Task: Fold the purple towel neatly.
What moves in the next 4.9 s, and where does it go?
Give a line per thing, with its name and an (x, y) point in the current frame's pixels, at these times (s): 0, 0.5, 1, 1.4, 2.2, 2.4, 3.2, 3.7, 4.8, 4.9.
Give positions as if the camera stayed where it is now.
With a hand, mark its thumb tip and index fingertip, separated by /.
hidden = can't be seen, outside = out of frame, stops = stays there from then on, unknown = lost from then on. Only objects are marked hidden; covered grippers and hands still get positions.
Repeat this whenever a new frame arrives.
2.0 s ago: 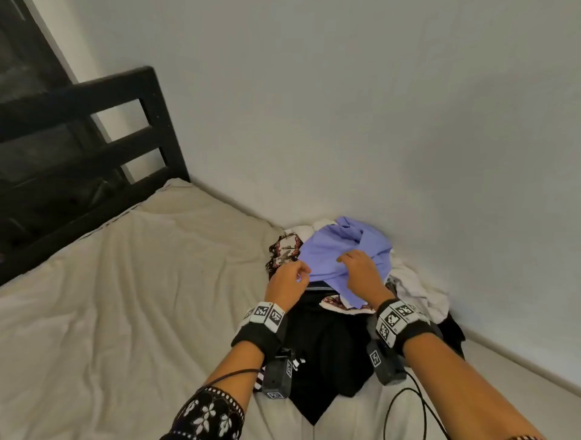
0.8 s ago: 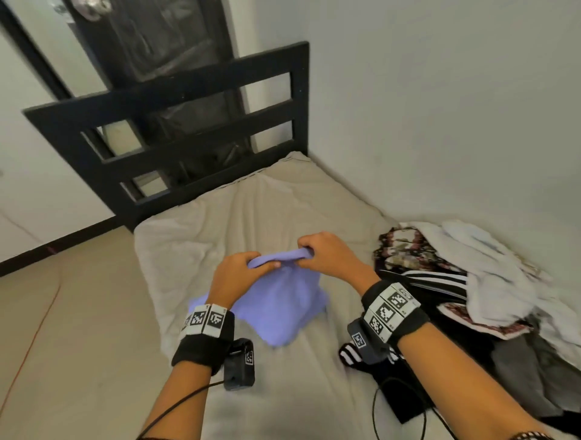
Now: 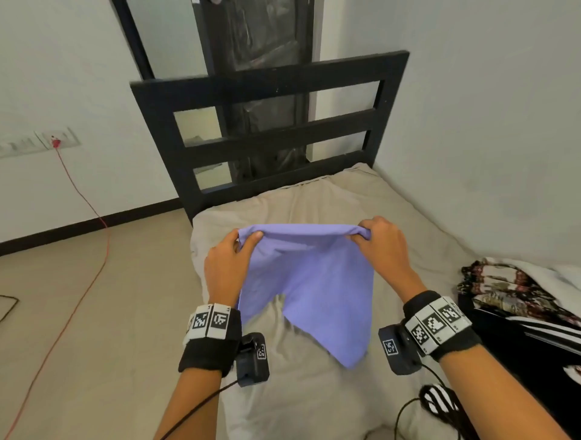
purple towel: (313, 281) (332, 336) (337, 374) (336, 372) (368, 349) (357, 326) (360, 336) (354, 333) (335, 337) (335, 335)
left hand: (257, 232)/(244, 250) (299, 369)/(290, 362) (294, 378)/(279, 366) (291, 373)/(283, 371) (303, 364)/(288, 366) (249, 321)/(247, 305) (291, 436)/(296, 424) (249, 401)/(243, 400) (229, 388)/(227, 392) (223, 393)/(221, 397)
right hand: (354, 232)/(364, 244) (373, 353)/(368, 346) (358, 346)/(358, 318) (371, 339)/(377, 332) (444, 255)/(429, 249) (446, 227)/(431, 214) (448, 355)/(439, 354) (348, 404)/(344, 385) (341, 331)/(337, 325) (376, 313)/(375, 304)

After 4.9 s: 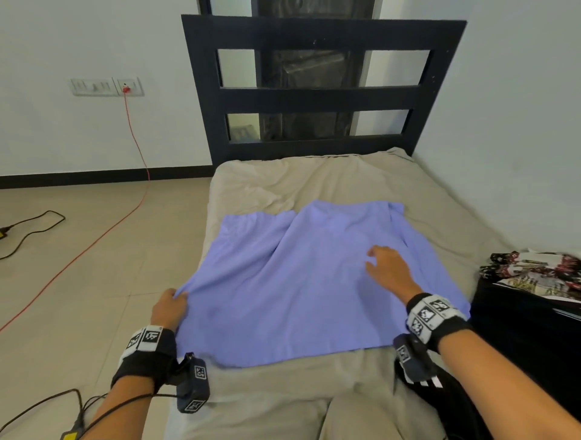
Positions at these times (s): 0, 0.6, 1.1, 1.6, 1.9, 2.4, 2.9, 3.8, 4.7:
purple towel: (318, 283) (321, 282) (355, 264) (356, 266) (343, 257) (355, 269) (362, 277) (369, 280) (359, 260)
left hand: (184, 297)/(182, 302) (177, 316)/(166, 321) (254, 259)/(257, 266) (248, 257)/(252, 259) (193, 221)/(195, 228) (155, 220)/(153, 205) (337, 186)/(341, 175) (282, 241)/(273, 234) (225, 213)/(226, 218)
right hand: (367, 264)/(369, 256) (459, 316)/(464, 315) (281, 300)/(300, 277) (310, 301)/(308, 305) (323, 282)/(320, 288) (322, 288)/(311, 299) (441, 291)/(430, 282) (334, 348)/(341, 327) (448, 230)/(440, 230)

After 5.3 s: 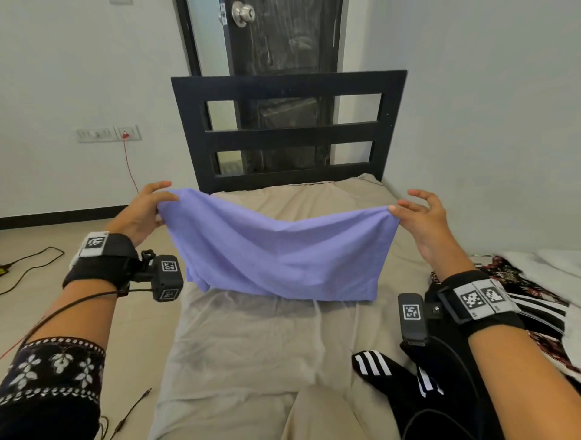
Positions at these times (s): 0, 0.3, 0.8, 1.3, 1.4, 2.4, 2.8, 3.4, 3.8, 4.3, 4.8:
purple towel: (283, 254) (278, 245) (270, 253) (283, 207) (288, 244) (284, 318) (284, 318) (284, 318) (286, 315) (284, 311) (284, 310)
left hand: (178, 198)/(175, 185) (160, 194)/(163, 181) (185, 179)/(182, 171) (167, 206)/(169, 189) (178, 257)/(178, 238) (203, 298)/(200, 293) (251, 287)/(247, 272) (235, 280)/(224, 270) (210, 271)/(200, 281) (206, 268)/(203, 272) (206, 270)/(200, 273)
right hand: (386, 208)/(406, 193) (399, 192)/(405, 179) (367, 174)/(373, 164) (403, 191)/(407, 173) (399, 240)/(399, 222) (330, 296)/(333, 280) (261, 283)/(262, 266) (319, 271)/(331, 257) (348, 263)/(352, 265) (348, 259)/(352, 256) (348, 254)/(351, 253)

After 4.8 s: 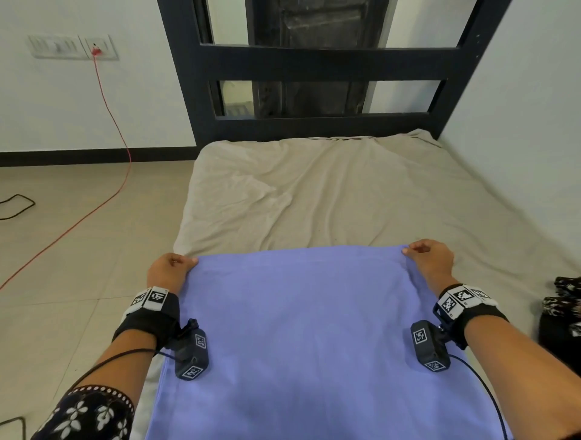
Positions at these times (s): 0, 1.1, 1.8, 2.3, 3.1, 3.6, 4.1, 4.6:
left hand: (195, 259)/(187, 264) (194, 253)/(198, 253) (274, 281)/(261, 257) (287, 299)/(264, 288) (303, 401)/(266, 348) outside/(235, 365) (205, 338)/(171, 342) (187, 307)/(187, 312)
right hand: (405, 251)/(409, 249) (402, 249)/(404, 249) (315, 276)/(326, 252) (346, 284)/(353, 284) (348, 393)/(355, 350) outside/(391, 360) (384, 404)/(399, 363) outside/(195, 435)

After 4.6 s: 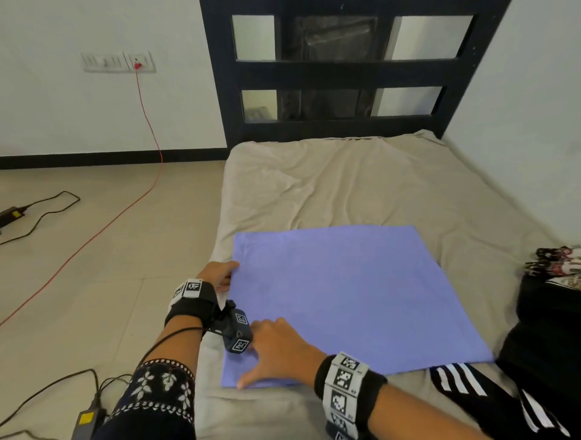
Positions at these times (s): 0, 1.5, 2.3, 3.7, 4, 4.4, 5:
purple towel: (340, 299) (389, 303) (395, 307) (389, 310) (396, 309) (393, 310) (380, 299)
left hand: (239, 268)/(237, 274) (388, 215)/(386, 222) (413, 246)/(415, 245) (404, 233)/(426, 232) (416, 229)/(417, 232) (400, 233)/(393, 213) (330, 231)/(321, 232)
right hand: (240, 384)/(256, 351) (448, 321)/(457, 314) (475, 355)/(490, 361) (418, 248)/(422, 246) (422, 268)/(426, 266) (431, 287)/(453, 290) (432, 308)/(435, 296)

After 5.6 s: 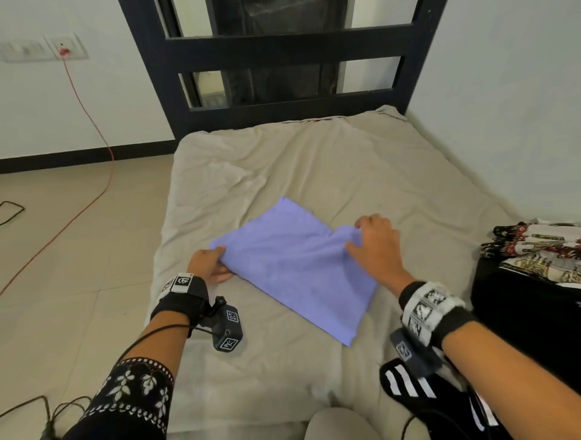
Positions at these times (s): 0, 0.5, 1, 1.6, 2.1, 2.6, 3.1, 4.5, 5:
purple towel: (300, 265) (291, 236) (269, 187) (283, 297) stops
left hand: (226, 250)/(223, 253) (217, 217)/(225, 221) (152, 155)/(168, 161) (200, 299)/(189, 304) (263, 263)/(257, 242) (236, 267)/(220, 249) (225, 256)/(211, 256) (246, 351)/(247, 272) (237, 342)/(235, 268)
right hand: (347, 243)/(355, 235) (361, 255)/(357, 252) (379, 157)/(371, 149) (332, 290)/(325, 277) (264, 273)/(268, 246) (315, 259)/(327, 239) (338, 250)/(343, 241) (334, 343)/(314, 262) (338, 308)/(330, 251)

